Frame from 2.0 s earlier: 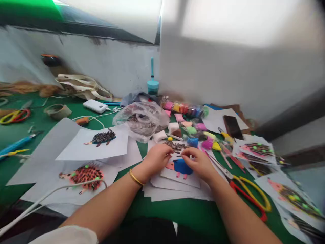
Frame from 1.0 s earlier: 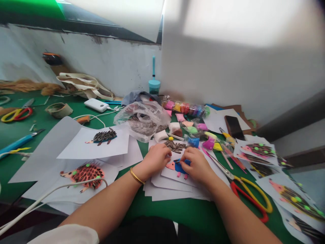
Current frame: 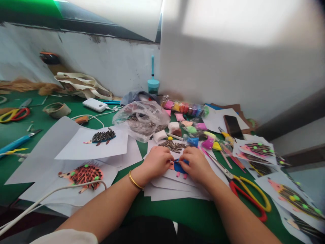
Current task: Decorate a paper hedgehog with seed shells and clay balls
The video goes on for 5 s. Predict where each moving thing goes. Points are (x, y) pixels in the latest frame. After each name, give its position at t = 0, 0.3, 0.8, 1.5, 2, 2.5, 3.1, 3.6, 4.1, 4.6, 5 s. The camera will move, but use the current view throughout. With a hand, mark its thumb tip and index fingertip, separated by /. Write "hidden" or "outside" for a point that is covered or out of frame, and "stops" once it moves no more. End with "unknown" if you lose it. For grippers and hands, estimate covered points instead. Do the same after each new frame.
left hand: (170, 161)/(174, 163) (171, 164)/(174, 167) (173, 164)/(174, 167) (173, 165)/(175, 167) (165, 155)/(171, 155) (166, 158)/(171, 158) (168, 154)/(170, 154) (167, 154)/(169, 153) (166, 154)/(168, 153) (167, 155)/(174, 154) (166, 154)/(172, 152)
right hand: (181, 161)/(179, 163) (181, 160)/(180, 163) (181, 160)/(179, 162) (181, 161)/(179, 162) (187, 152)/(184, 152) (186, 151)/(186, 152) (195, 150)/(191, 149) (194, 149)/(190, 149) (195, 152)/(193, 152) (194, 155)/(192, 156) (191, 151)/(190, 151)

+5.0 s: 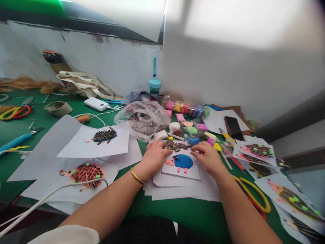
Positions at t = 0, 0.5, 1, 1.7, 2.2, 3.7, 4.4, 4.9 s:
sunflower seed shell: (192, 151) (184, 159) (178, 160) stops
left hand: (167, 154)/(173, 152) (166, 154)/(171, 152) (165, 154)/(170, 156) (173, 161)/(175, 162) (172, 162)/(174, 165) (174, 162)/(175, 165) (170, 157)/(174, 159) (164, 153)/(169, 153)
right hand: (191, 151)/(190, 151) (187, 159)/(184, 161) (182, 159)/(179, 160) (180, 160)/(180, 161) (180, 160)/(179, 161) (181, 159)/(180, 161) (191, 150)/(189, 152) (190, 148)/(187, 148)

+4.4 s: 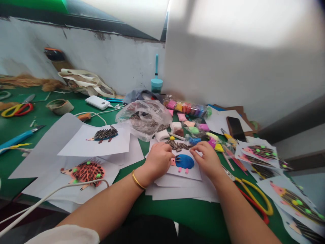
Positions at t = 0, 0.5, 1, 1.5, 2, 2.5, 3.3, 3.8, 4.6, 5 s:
sunflower seed shell: hidden hidden (186, 147) (188, 149) (187, 156) (180, 161) stops
left hand: (171, 156)/(175, 159) (165, 153)/(170, 153) (167, 153)/(170, 154) (167, 153)/(171, 154) (166, 154)/(172, 154) (180, 162)/(177, 161) (175, 171)/(172, 160) (173, 165)/(177, 165) stops
right hand: (192, 150)/(191, 152) (191, 148)/(188, 148) (189, 149)/(187, 148) (190, 147)/(189, 148) (189, 157)/(187, 158) (184, 161)/(183, 164) stops

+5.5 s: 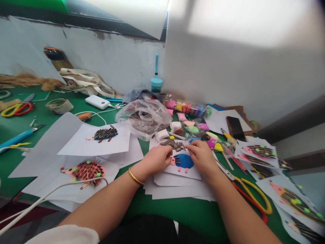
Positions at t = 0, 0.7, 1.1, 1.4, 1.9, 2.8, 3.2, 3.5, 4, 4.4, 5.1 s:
sunflower seed shell: hidden (188, 147) (192, 149) (192, 150) (191, 166) (183, 164) (179, 164) stops
left hand: (170, 157)/(170, 157) (168, 154)/(170, 155) (173, 179)/(182, 150) (173, 178)/(180, 148) (175, 173)/(179, 149) unknown
right hand: (190, 149)/(184, 147) (190, 148)/(187, 147) (194, 149)/(192, 149) (195, 149)/(192, 150) (191, 162)/(195, 165) (186, 162)/(184, 165) (182, 163)/(180, 163) (181, 162)/(179, 163) (180, 162)/(178, 163) (179, 161)/(178, 163) (185, 163)/(183, 162)

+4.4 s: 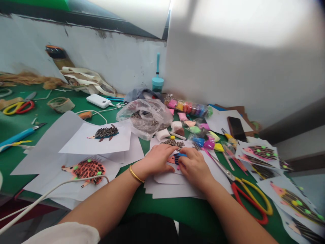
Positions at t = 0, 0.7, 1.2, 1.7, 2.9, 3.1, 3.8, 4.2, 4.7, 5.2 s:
sunflower seed shell: hidden hidden hidden hidden hidden (182, 145) (186, 144) (180, 150) (178, 149) (177, 150)
left hand: (173, 171)/(179, 149) (175, 168)/(179, 148) (177, 161)/(178, 146) (177, 161)/(178, 146) (173, 151)/(177, 146) (172, 151)/(177, 148) (172, 153)/(177, 150) (171, 153)/(178, 148) stops
right hand: (180, 161)/(178, 162) (185, 162)/(184, 162) (183, 161)/(185, 160) (182, 161)/(184, 161) (191, 148)/(186, 145) (184, 145)/(181, 144) (189, 147)/(186, 146) (183, 150)/(182, 151) (181, 150)/(179, 152) (181, 151)/(178, 153)

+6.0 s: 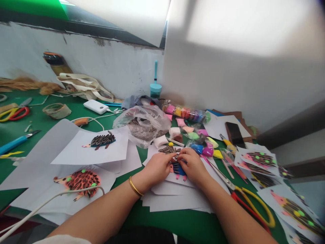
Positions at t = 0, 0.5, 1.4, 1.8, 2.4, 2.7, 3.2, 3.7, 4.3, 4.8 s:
sunflower seed shell: hidden hidden hidden hidden hidden (181, 150) (181, 152) (184, 155) (181, 163) (183, 158)
right hand: (180, 159)/(177, 161) (180, 159)/(177, 161) (187, 155)/(181, 154) (183, 155)/(180, 154) (180, 155)/(178, 156) (184, 152)/(181, 150) (186, 156)/(180, 153) (186, 156)/(187, 156) (183, 160)/(182, 162) (186, 160)/(185, 158)

